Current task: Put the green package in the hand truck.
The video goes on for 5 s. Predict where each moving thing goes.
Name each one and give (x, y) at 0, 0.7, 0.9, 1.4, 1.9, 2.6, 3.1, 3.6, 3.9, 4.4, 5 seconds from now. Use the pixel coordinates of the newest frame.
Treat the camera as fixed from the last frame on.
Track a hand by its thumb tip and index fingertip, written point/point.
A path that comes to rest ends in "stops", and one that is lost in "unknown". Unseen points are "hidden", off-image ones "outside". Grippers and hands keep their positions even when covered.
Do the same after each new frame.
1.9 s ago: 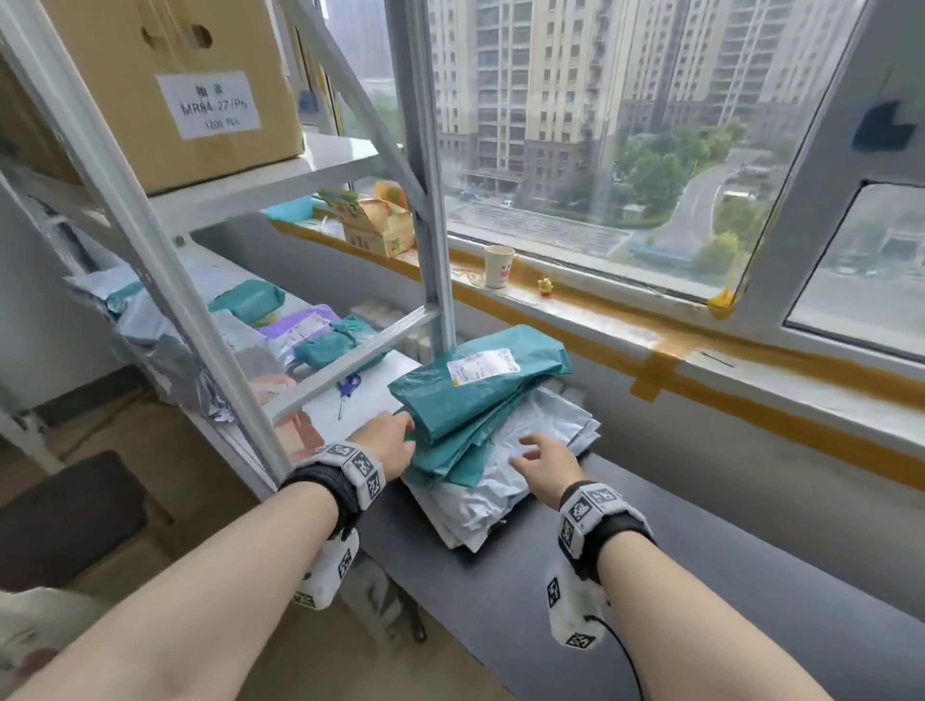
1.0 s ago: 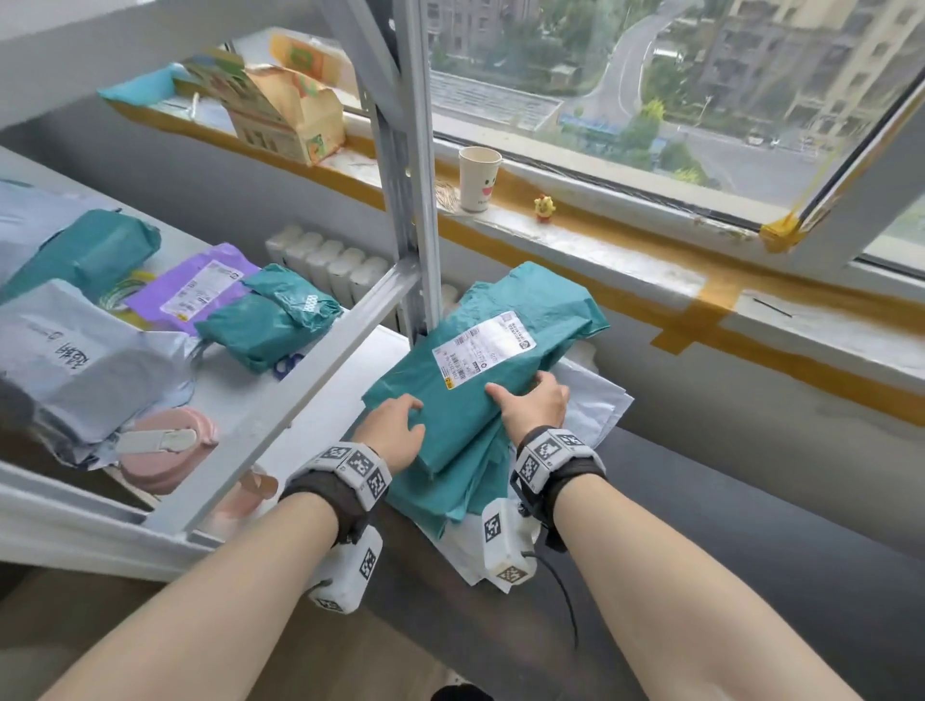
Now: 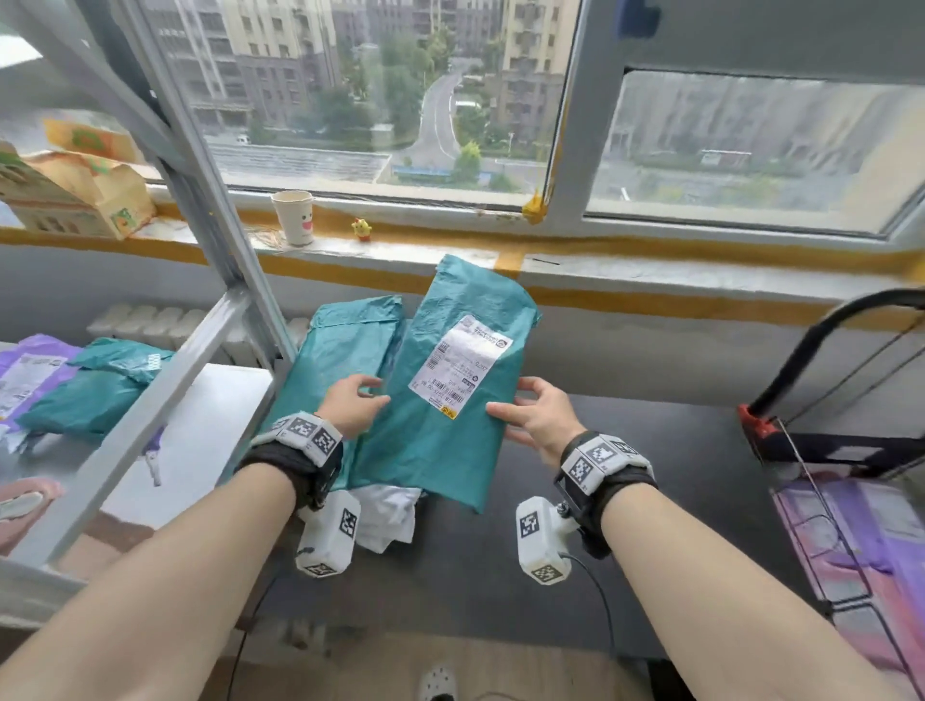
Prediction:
green mailer package: (451, 380) outside outside outside outside (907, 569) (917, 552) stops
green mailer package: (335, 361) (335, 361) (335, 361) (335, 361) (335, 361) (335, 361) (335, 361) (335, 361) (335, 361) (335, 361) (338, 395)
left hand: (389, 398)/(382, 384) (884, 660)/(910, 659) outside outside outside outside/(921, 577) outside (850, 624)/(815, 582) (636, 618)/(613, 576) (338, 533)/(329, 505) (257, 436)/(254, 422)
right hand: (488, 410)/(506, 387) outside outside outside outside outside outside outside/(923, 594) (742, 605)/(715, 555) (457, 472)/(450, 447) (351, 399)/(373, 396)

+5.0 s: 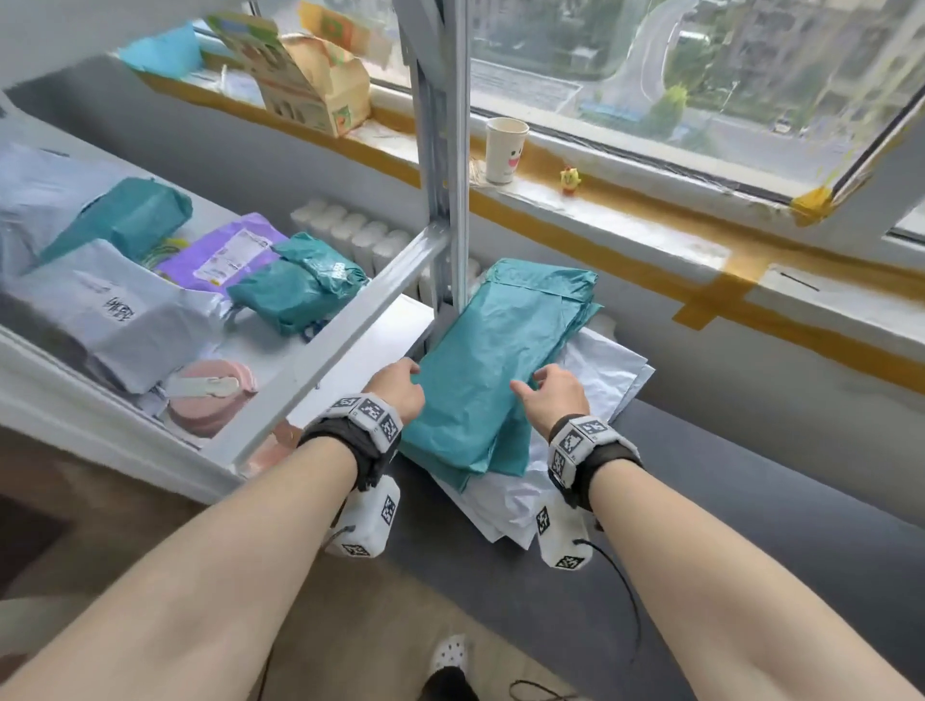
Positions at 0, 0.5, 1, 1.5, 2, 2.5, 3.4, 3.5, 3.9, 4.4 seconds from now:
green mailer package: (496, 364) (514, 379) (556, 392) (864, 645) outside outside outside outside stops
left hand: (413, 383)/(412, 365) (454, 366)/(449, 353) (496, 386)/(509, 354) (761, 595)/(801, 554) outside outside outside outside outside outside
right hand: (513, 379)/(533, 381) (560, 391)/(572, 392) (597, 434)/(612, 402) outside outside outside outside outside outside outside

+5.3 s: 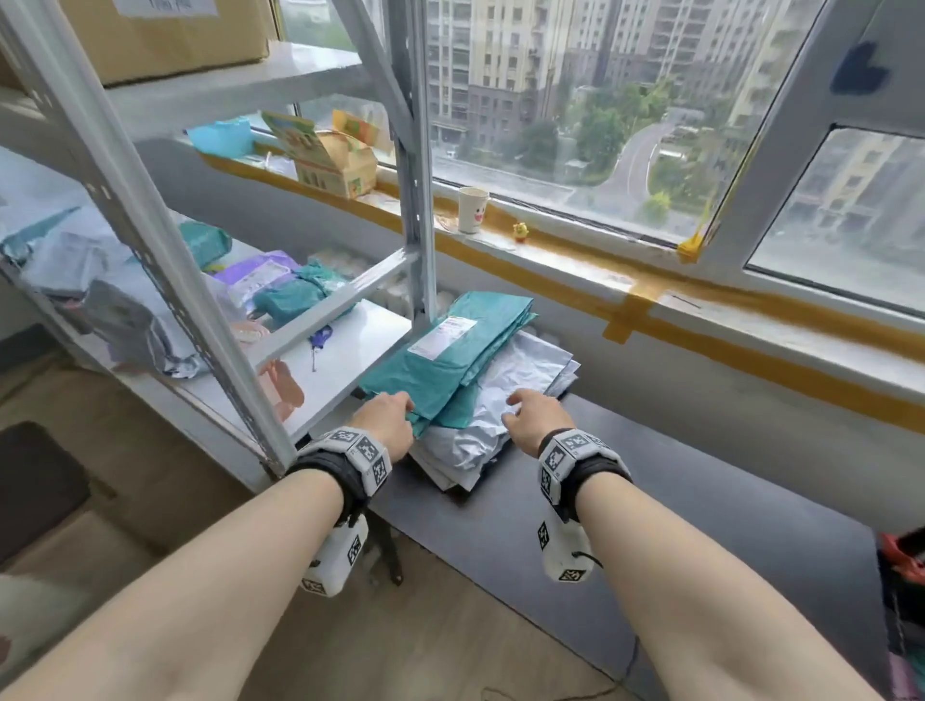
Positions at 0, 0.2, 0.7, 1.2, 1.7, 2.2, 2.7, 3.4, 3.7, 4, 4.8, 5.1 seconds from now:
green mailer package: (448, 351) (448, 351) (448, 350) (467, 370) (473, 376) (536, 390) (823, 686) outside outside outside outside outside
left hand: (406, 418)/(410, 402) (399, 376)/(403, 365) (410, 341)/(413, 335) (434, 345)/(429, 338) (448, 352)/(445, 349) (500, 369)/(513, 344) (759, 633)/(775, 572) outside outside outside outside outside
right hand: (506, 411)/(508, 399) (481, 380)/(486, 372) (472, 349)/(485, 347) (507, 367)/(513, 362) (509, 373)/(515, 356) (578, 406)/(596, 381) outside outside outside outside outside outside

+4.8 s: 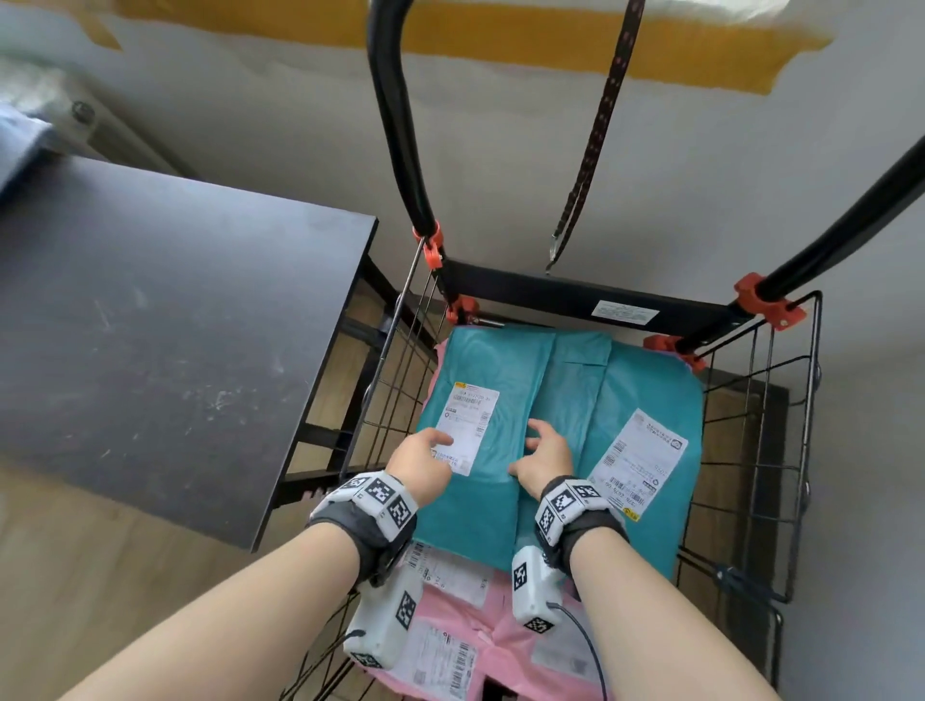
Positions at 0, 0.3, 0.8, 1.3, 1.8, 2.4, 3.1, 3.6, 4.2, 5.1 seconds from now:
green mailer package: (480, 438) (487, 405) stops
small green mailer package: outside outside outside outside outside outside outside outside outside (528, 675)
left hand: (435, 462)/(447, 436) (433, 479)/(447, 456) (245, 541)/(274, 514) outside outside outside outside outside outside (523, 558)/(552, 557)
right hand: (508, 462)/(519, 426) (542, 495)/(543, 460) (378, 539)/(397, 500) outside outside outside outside outside outside/(23, 476) outside

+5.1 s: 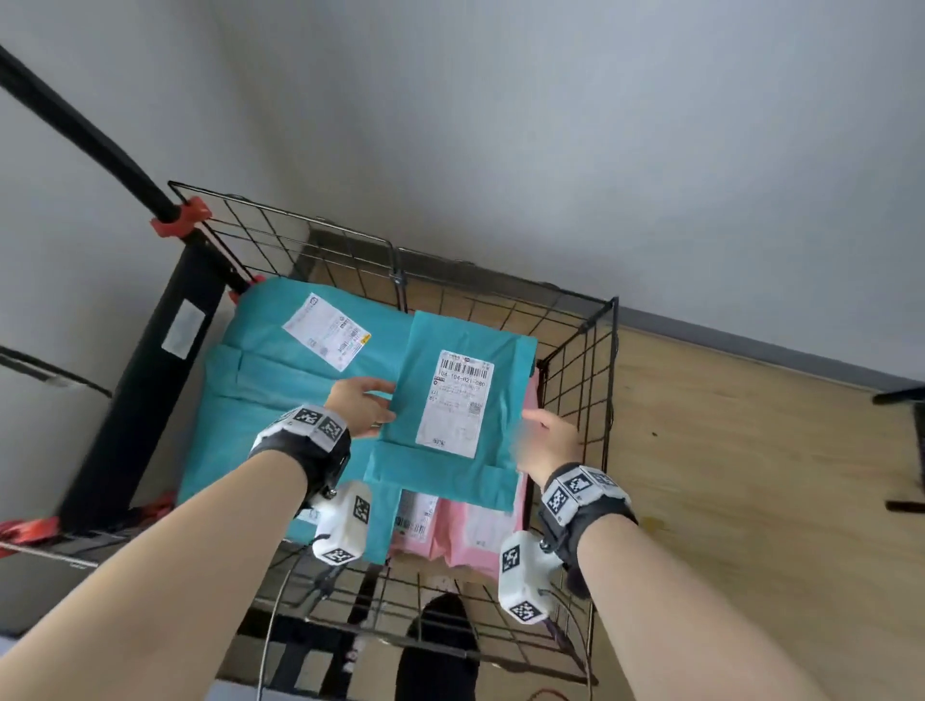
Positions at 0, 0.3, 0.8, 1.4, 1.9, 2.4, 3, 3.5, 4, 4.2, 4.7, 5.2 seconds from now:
small green mailer package: (455, 408) (453, 392) (469, 377) (469, 377) (469, 377) (469, 377) (469, 377) (469, 377) (469, 377) (469, 377) (469, 377) hidden
green mailer package: hidden hidden hidden hidden hidden hidden hidden hidden hidden outside outside (475, 445)
left hand: (387, 416)/(391, 394) (392, 393)/(402, 374) (374, 393)/(391, 388) outside/(118, 692) unknown
right hand: (530, 448)/(514, 419) (510, 422)/(499, 403) (490, 414)/(492, 394) (299, 617)/(283, 563) unknown

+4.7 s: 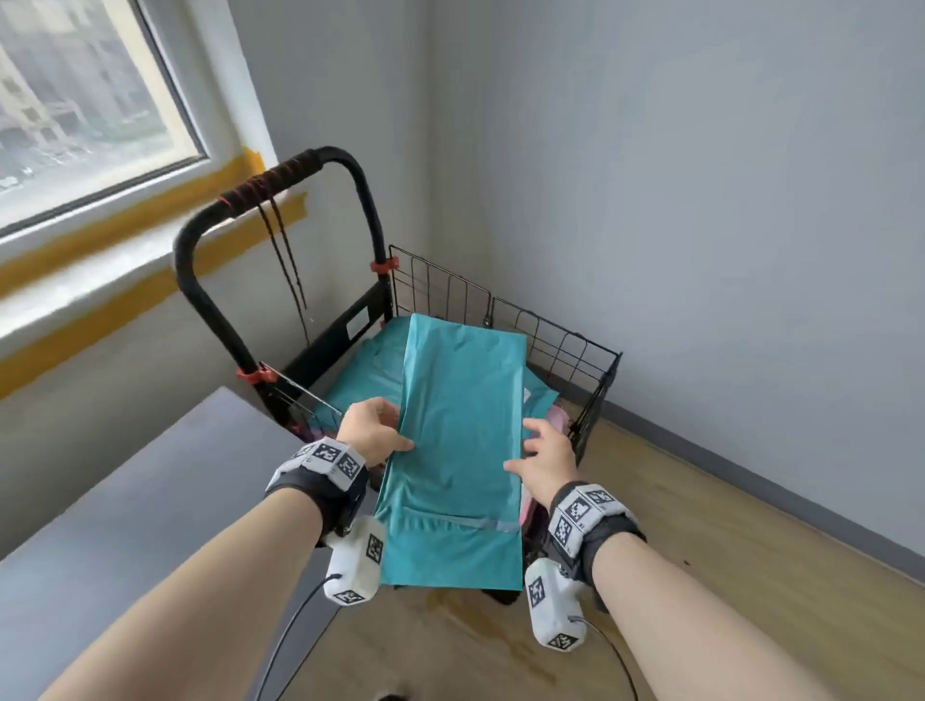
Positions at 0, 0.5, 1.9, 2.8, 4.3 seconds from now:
green mailer package: (458, 451) (507, 399) (512, 423) stops
left hand: (412, 446)/(404, 422) (472, 385)/(472, 371) (435, 375)/(435, 372) outside outside
right hand: (500, 468)/(518, 428) (532, 426)/(555, 399) (490, 384)/(488, 370) outside outside

